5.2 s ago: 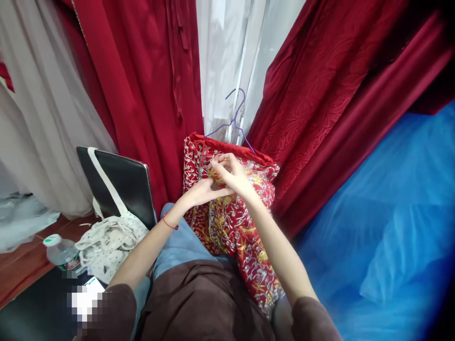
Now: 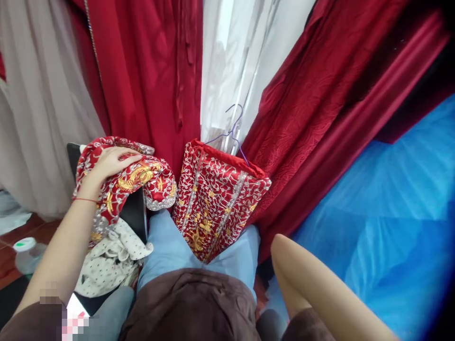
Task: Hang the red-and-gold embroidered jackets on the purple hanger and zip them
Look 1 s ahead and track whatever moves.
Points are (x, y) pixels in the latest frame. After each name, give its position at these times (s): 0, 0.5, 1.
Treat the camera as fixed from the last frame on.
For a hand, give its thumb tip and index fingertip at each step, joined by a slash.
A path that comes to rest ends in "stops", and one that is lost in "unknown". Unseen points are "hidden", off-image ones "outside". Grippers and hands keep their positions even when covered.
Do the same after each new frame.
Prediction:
red-and-gold embroidered jacket: (124, 185) (110, 181) (110, 181)
left hand: (140, 155)/(142, 156) (201, 150)/(198, 139) (199, 158)/(196, 155)

